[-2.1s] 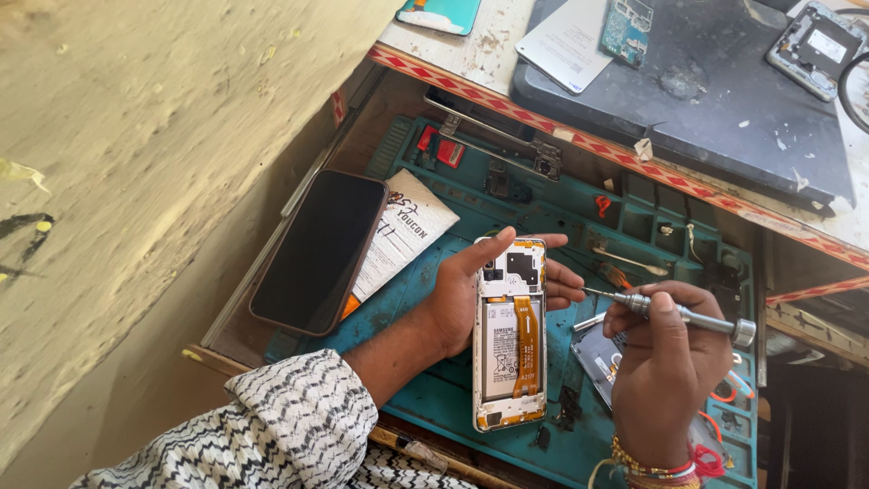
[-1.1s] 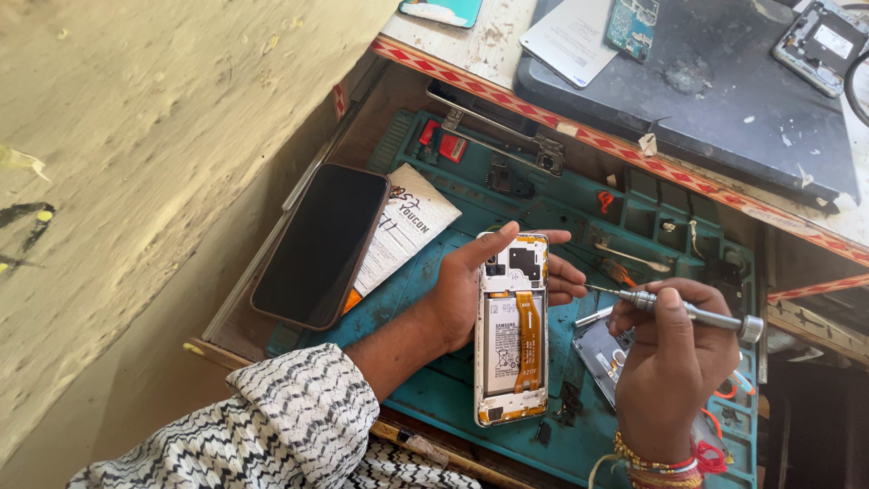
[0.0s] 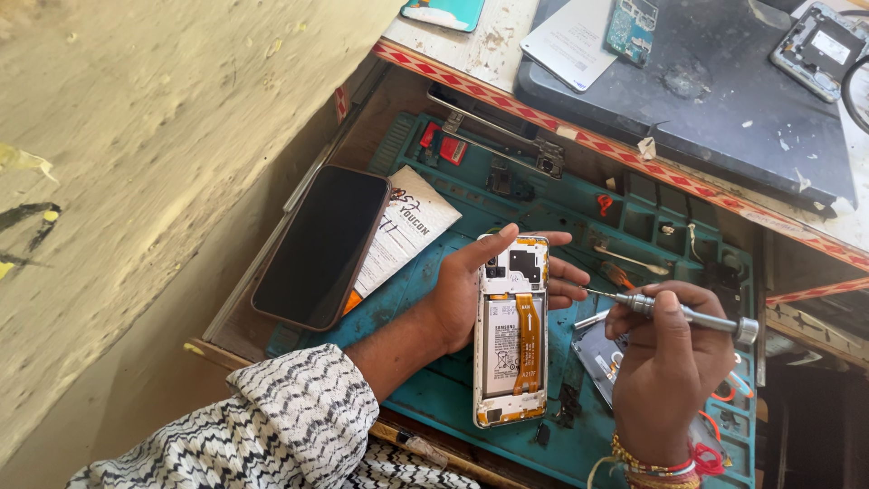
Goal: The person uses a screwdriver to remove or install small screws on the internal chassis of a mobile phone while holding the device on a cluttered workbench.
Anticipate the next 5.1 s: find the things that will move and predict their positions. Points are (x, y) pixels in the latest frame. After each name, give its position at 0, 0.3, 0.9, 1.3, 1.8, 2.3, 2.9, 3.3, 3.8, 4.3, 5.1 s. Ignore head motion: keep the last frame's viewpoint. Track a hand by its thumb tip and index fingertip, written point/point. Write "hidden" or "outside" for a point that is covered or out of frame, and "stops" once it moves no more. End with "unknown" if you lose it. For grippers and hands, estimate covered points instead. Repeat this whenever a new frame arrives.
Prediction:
silver precision screwdriver: (682, 312) (680, 313) (680, 311) (680, 313) (677, 314) (669, 321) (575, 310) stops
left hand: (507, 219)/(568, 238) (508, 219)/(568, 238) (509, 221)/(571, 235) (507, 221)/(568, 238) (508, 223)/(567, 241) (509, 225)/(560, 240) (484, 208)/(542, 224) (481, 212)/(536, 227) (481, 210)/(540, 226) (483, 212)/(541, 228) (486, 213)/(545, 231)
right hand: (672, 294)/(653, 292) (670, 295)/(651, 292) (672, 294)/(653, 290) (669, 295)/(653, 294) (665, 293)/(647, 293) (650, 298)/(645, 295) (556, 307)/(553, 287) (551, 315)/(549, 295) (553, 315)/(551, 296) (554, 317)/(552, 295) (566, 309)/(554, 294)

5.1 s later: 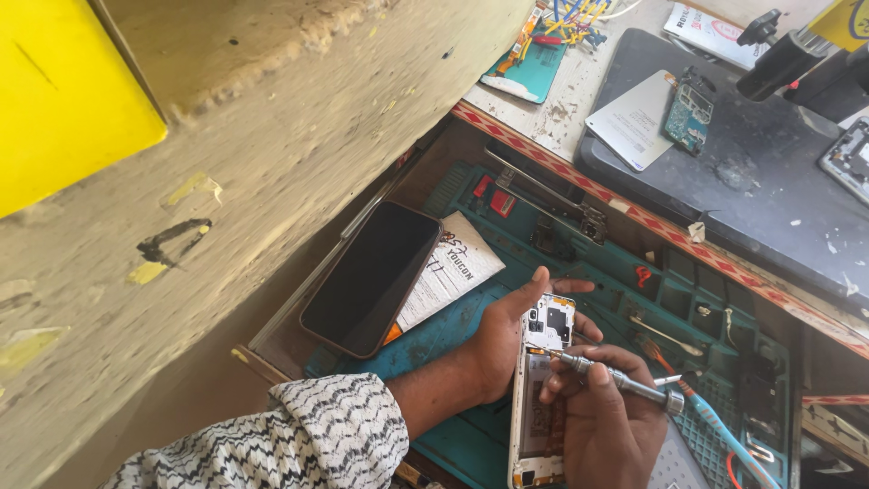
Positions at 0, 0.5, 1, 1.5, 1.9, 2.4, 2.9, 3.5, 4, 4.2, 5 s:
silver precision screwdriver: (611, 376) (611, 376) (618, 342) (603, 330) (604, 330) (596, 333) (588, 333) (578, 341) (605, 333) (721, 379) outside
left hand: (535, 264)/(588, 289) (534, 264)/(586, 289) (539, 272)/(585, 282) (545, 266)/(579, 272) (540, 274)/(570, 278) (533, 269)/(566, 276) (529, 272)/(564, 275) (532, 273)/(568, 278) (535, 278)/(580, 280) stops
right hand: (602, 370)/(590, 353) (599, 370)/(587, 352) (574, 346)/(649, 292) (611, 339)/(615, 320) (618, 324)/(630, 318) (610, 326)/(628, 335) (596, 326)/(619, 338) (576, 334)/(605, 334) (578, 342)/(563, 330) (735, 399)/(690, 368) outside

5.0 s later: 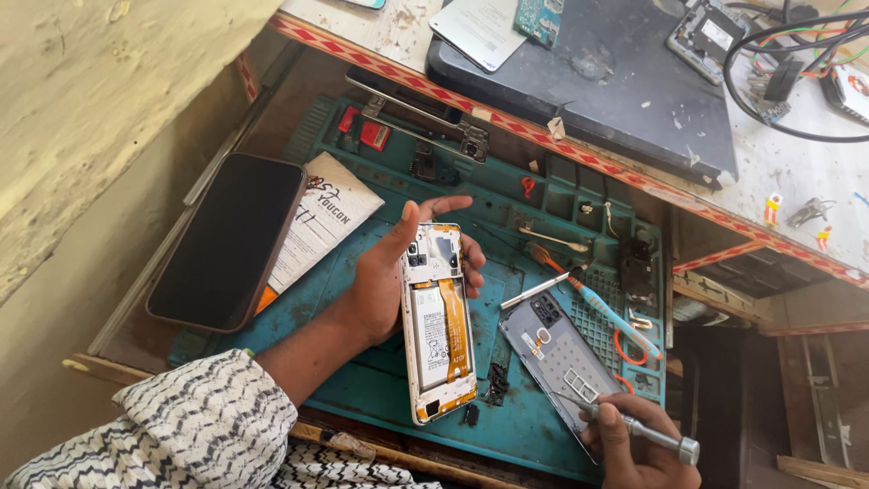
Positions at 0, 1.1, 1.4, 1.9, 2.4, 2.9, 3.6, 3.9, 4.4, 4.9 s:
silver precision screwdriver: (631, 425) (524, 293) (524, 292) (527, 294) (510, 245) (486, 262) (496, 265) (488, 259) (482, 256) (561, 270)
right hand: (607, 403)/(605, 403) (528, 279)/(511, 274) (526, 278)/(509, 274) (522, 278)/(506, 277) (507, 251)/(521, 217) (497, 265)/(505, 251) (505, 260)/(514, 251) (493, 262)/(502, 249) (481, 269)/(489, 254) (570, 261)/(540, 260)

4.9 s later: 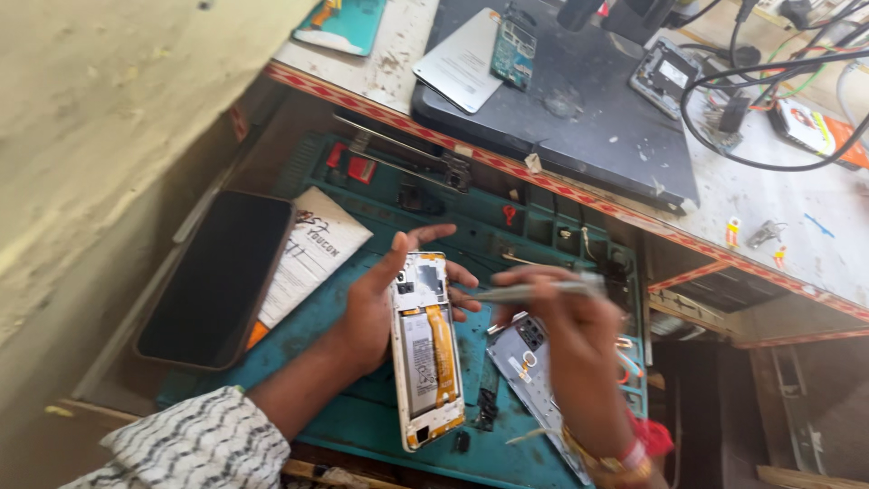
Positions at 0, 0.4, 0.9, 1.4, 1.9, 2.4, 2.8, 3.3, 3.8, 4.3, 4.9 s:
opened white phone with exposed battery: (428, 350) (417, 345) (417, 343) (414, 344) (420, 343) (411, 344) stops
silver precision screwdriver: (532, 291) (637, 454) (616, 456) (612, 450) (635, 452) (519, 420) (517, 421) (516, 421) (523, 445) (517, 441) (497, 401)
right hand: (540, 282)/(513, 282) (632, 438)/(621, 426) (606, 443)/(597, 431) (602, 434)/(598, 425) (636, 437)/(622, 424) (509, 417)/(501, 407) (502, 419)/(500, 404) (502, 419)/(499, 404) (503, 435)/(501, 418) (497, 433)/(495, 418) (486, 414)/(515, 379)

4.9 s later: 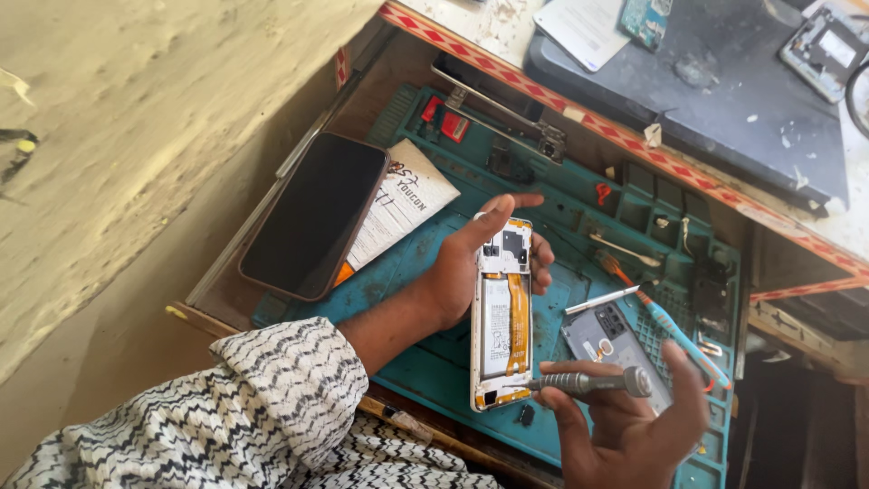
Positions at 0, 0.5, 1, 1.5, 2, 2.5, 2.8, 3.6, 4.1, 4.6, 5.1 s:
silver precision screwdriver: (584, 383) (596, 387) (585, 389) (577, 394) (572, 399) (731, 470) (721, 481) (712, 477) (600, 418) (591, 418) (588, 416)
left hand: (503, 196)/(543, 203) (507, 195)/(537, 205) (501, 192)/(535, 205) (499, 197)/(531, 205) (506, 196)/(540, 201) (509, 198)/(544, 201) (511, 198)/(547, 201) (521, 205)/(551, 205) (512, 209)/(535, 196) stops
right hand: (570, 394)/(607, 365) (619, 386)/(628, 381) (596, 388)/(604, 388) (587, 405)/(605, 396) (559, 407)/(577, 394) (759, 471)/(688, 426) (705, 460)/(697, 446) (684, 458)/(677, 433) (588, 416)/(575, 401) (575, 415)/(563, 397) (574, 413)/(561, 396)

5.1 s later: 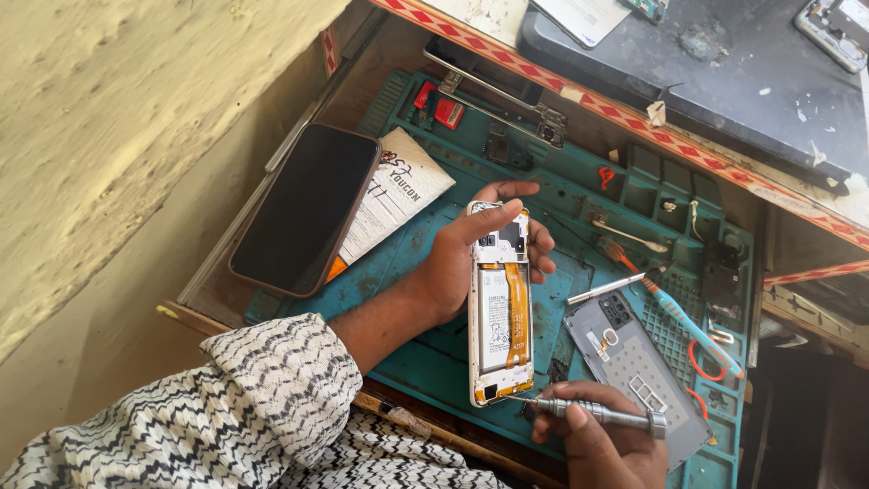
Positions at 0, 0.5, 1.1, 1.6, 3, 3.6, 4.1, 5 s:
silver precision screwdriver: (592, 412) (591, 412) (590, 413) (590, 397) (575, 407) (567, 414) (746, 477) (740, 482)
right hand: (577, 408)/(564, 391) (579, 406)/(565, 390) (551, 412)/(568, 389) (594, 410)/(600, 382) (577, 411)/(596, 404) (554, 424)/(584, 413) (728, 467)/(708, 440) (721, 457)/(718, 452)

